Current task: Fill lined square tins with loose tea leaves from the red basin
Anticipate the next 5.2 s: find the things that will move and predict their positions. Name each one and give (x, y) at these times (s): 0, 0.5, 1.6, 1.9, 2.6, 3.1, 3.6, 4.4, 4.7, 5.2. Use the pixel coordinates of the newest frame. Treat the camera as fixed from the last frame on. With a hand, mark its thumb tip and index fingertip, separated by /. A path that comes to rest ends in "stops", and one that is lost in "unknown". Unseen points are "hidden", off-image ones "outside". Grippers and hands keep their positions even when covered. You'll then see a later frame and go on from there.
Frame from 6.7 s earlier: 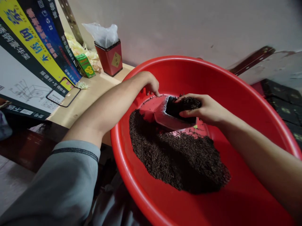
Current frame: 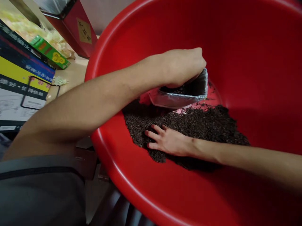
handful of dark tea leaves: hidden hidden (195, 73) (182, 79) hidden hidden hidden hidden hidden hidden
handful of dark tea leaves: hidden hidden hidden hidden hidden hidden hidden (172, 141) (202, 98) (179, 81)
left hand: (180, 75)/(183, 85) (176, 70)/(185, 79) (180, 36)/(189, 42) (168, 32)/(180, 38) (172, 52)/(175, 58) (167, 84)/(173, 89) (168, 78)/(178, 88) (164, 78)/(165, 86) (168, 54)/(178, 61) (157, 48)/(165, 56)
right hand: (160, 147)/(147, 146) (157, 142)/(148, 143) (181, 95)/(177, 75) (173, 93)/(170, 84) (178, 149)/(166, 128) (189, 157)/(163, 136) (186, 153)/(162, 139) (179, 148)/(164, 141) (192, 109)/(182, 98) (180, 89)/(167, 82)

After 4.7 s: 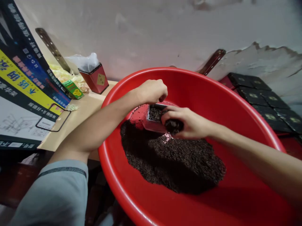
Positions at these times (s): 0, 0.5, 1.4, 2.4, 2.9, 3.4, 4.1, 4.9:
handful of dark tea leaves: (174, 126) (162, 114) hidden hidden hidden hidden hidden hidden
left hand: (154, 99)/(161, 102) (148, 95)/(153, 99) (149, 100)/(152, 102) (168, 114)/(171, 112) (169, 115)/(173, 114) (175, 116)/(175, 117) (167, 112)/(168, 113) (159, 108)/(164, 109)
right hand: (170, 132)/(162, 124) (164, 119)/(155, 114) (153, 112)/(161, 111) (175, 187)/(152, 157) (176, 192)/(151, 163) (174, 191)/(151, 163) (178, 188)/(153, 163) (171, 190)/(144, 160)

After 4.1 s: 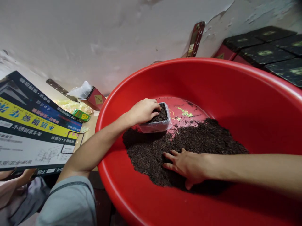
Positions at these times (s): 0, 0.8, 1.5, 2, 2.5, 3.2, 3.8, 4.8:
handful of dark tea leaves: hidden hidden hidden hidden hidden (155, 138) (145, 116) hidden
left hand: (156, 112)/(159, 112) (147, 110)/(153, 109) (143, 118)/(148, 116) (143, 118)/(147, 119) (149, 109)/(149, 109) (143, 100)/(146, 99) (139, 102)/(144, 98) (144, 119)/(148, 119)
right hand: (193, 189)/(162, 165) (188, 192)/(152, 165) (187, 192)/(153, 166) (187, 189)/(152, 161) (181, 184)/(163, 177) (151, 141)/(146, 139) (141, 119)/(138, 115) (180, 173)/(177, 172)

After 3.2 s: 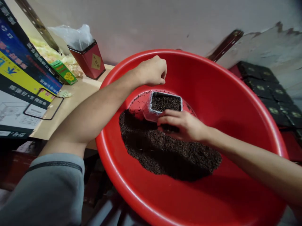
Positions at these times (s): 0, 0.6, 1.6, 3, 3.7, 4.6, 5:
handful of dark tea leaves: (169, 128) (162, 102) hidden hidden hidden hidden hidden
left hand: (161, 84)/(163, 85) (156, 85)/(161, 82) (158, 105)/(160, 107) (157, 101)/(157, 98) (158, 97)/(157, 93) (160, 87)/(158, 85) (178, 108)/(176, 91)
right hand: (163, 130)/(156, 126) (156, 103)/(154, 99) (166, 161)/(162, 159) (172, 114)/(162, 111) (177, 136)/(176, 132) (179, 107)/(174, 109) (187, 122)/(182, 119)

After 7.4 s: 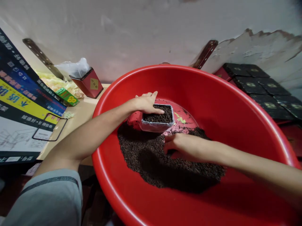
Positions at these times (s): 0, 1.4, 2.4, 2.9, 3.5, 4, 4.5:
left hand: (164, 112)/(156, 91) (158, 108)/(153, 89) (167, 113)/(158, 88) (164, 116)/(156, 91) (163, 118)/(151, 90) (164, 114)/(154, 88) (163, 115)/(154, 96)
right hand: (173, 154)/(168, 157) (178, 154)/(175, 158) (181, 168)/(168, 156) (171, 153)/(169, 157) (161, 111)/(158, 108) (181, 129)/(177, 127) (183, 159)/(178, 160)

